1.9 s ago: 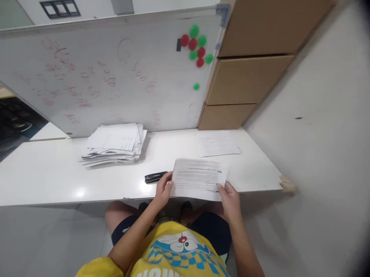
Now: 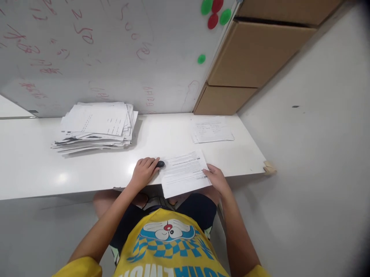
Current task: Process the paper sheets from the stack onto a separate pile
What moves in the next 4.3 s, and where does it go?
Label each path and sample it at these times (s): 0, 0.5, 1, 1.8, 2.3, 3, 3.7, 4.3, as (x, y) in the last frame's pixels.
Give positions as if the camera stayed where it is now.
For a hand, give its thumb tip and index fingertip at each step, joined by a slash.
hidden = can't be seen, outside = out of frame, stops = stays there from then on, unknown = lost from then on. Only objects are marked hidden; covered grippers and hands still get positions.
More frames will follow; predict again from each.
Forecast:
paper sheets with dense text: (185, 173) (213, 129) stops
paper sheets with sparse printed columns: (97, 119) (97, 119) (100, 119) (180, 167) (197, 159) (201, 164) (190, 170) (184, 172)
left hand: (158, 167)/(160, 159) (144, 162)/(148, 154) (119, 133)/(118, 123) (157, 165)/(164, 154) (168, 162)/(171, 153) (179, 167)/(180, 164) (157, 167)/(161, 158) (158, 166)/(161, 158)
right hand: (204, 169)/(200, 166) (226, 129)/(228, 127) unknown

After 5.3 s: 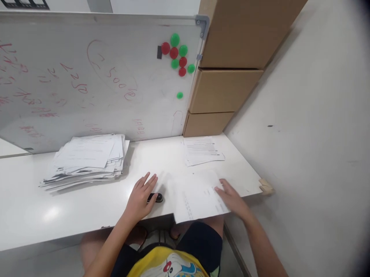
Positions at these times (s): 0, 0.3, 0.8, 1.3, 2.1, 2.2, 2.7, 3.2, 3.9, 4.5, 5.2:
black stapler: (150, 198) (146, 197) (146, 197) (146, 197) (146, 197) (146, 197) (146, 197) (146, 197) (146, 197) (146, 197) (150, 190)
paper sheets with sparse printed columns: (199, 195) (208, 148) (199, 148) stops
paper sheets with short paragraphs: (87, 152) (87, 152) (87, 152) (92, 151) (183, 201) (191, 204) (206, 181) (205, 193) (198, 187) (201, 190) (190, 202)
left hand: (156, 194)/(160, 178) (187, 172)/(179, 156) (193, 163)/(188, 147) (106, 162)/(101, 155) (153, 212)/(148, 191) (166, 205)/(162, 184) (181, 172)/(180, 160) (175, 181)/(178, 179) (175, 192)/(171, 175) (184, 190)/(188, 184) (153, 192)/(156, 185)
right hand: (216, 186)/(215, 182) (223, 148)/(223, 146) (212, 148)/(213, 142) (207, 199)/(205, 191) (197, 200)/(199, 185) (206, 204)/(205, 188) (221, 188)/(222, 183) (228, 188)/(227, 183) (213, 183)/(213, 176) (219, 181)/(217, 180) (208, 199)/(203, 193)

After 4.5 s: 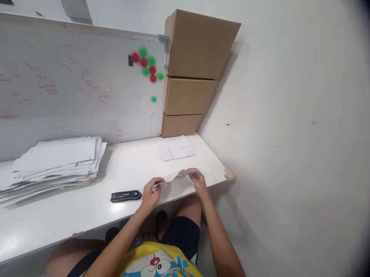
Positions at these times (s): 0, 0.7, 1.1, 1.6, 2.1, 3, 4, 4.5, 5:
paper sheets with short paragraphs: (175, 185) (166, 198) (165, 197) (164, 201) (167, 208) (163, 199) (160, 200) (178, 155) (177, 153)
left hand: (159, 187)/(163, 181) (131, 194)/(135, 187) (132, 195)/(134, 187) (132, 196)/(135, 188) (131, 198)/(137, 189) (130, 199)/(135, 190) (130, 197)/(138, 189) (130, 199)/(133, 187) (103, 186)/(104, 175)
right hand: (190, 176)/(189, 176) (182, 193)/(178, 189) (178, 191)/(174, 186) (180, 193)/(176, 194) (185, 195)/(180, 194) (179, 192)/(175, 186) (177, 193)/(173, 188) (192, 153)/(190, 150) unknown

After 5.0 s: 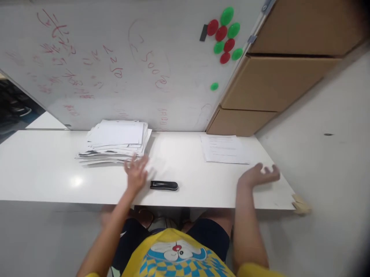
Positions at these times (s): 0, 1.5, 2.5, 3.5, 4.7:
blank white paper sheets: (119, 133) (111, 202) (137, 185) (183, 182) (215, 190)
white paper sheets with faint print: hidden (181, 164) (114, 128) stops
left hand: (147, 167)/(147, 156) (96, 209)/(99, 199) (131, 192)/(134, 184) (160, 191)/(156, 183) (165, 192)/(169, 183)

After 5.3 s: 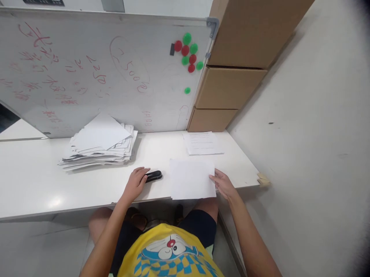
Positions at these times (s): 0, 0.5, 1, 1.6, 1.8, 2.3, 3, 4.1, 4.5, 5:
blank white paper sheets: (193, 178) (185, 176) (190, 186) (183, 182) (183, 183) (181, 185) (179, 184) (203, 143) (198, 144) (199, 141)
left hand: (146, 175)/(151, 170) (154, 178)/(156, 171) (168, 200)/(177, 193) (158, 198)/(169, 190) (156, 182)/(159, 170) (157, 178)/(155, 174) (156, 178)/(157, 172) (191, 146)/(184, 135) (195, 153)/(185, 141) (192, 154)/(186, 141)
right hand: (209, 175)/(207, 169) (199, 171)/(197, 166) (205, 179)/(201, 175) (199, 175)/(195, 171) (199, 176)/(195, 171) (197, 175)/(192, 170) (194, 175)/(189, 170) (217, 136)/(214, 133) (209, 139)/(213, 134) (214, 140)/(218, 136)

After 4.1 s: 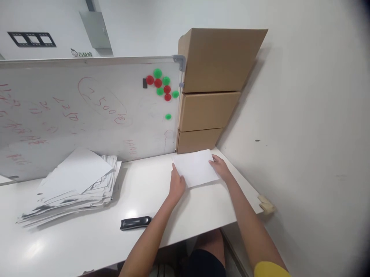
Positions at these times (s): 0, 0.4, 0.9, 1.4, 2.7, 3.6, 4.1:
white paper sheets with faint print: (75, 173) (75, 173) (75, 173) (83, 177) (162, 239) (161, 240) (184, 222)
left hand: (182, 176)/(174, 163) (189, 181)/(176, 168) (185, 187)/(176, 172) (96, 191)/(102, 186) (141, 238)/(144, 231) (139, 249)/(142, 241) (127, 246)/(130, 231)
right hand: (208, 160)/(205, 156) (202, 163)/(205, 156) (207, 165)/(211, 159) (202, 215)/(203, 205) (180, 220)/(177, 214) (183, 231)/(183, 219) (202, 233)/(200, 224)

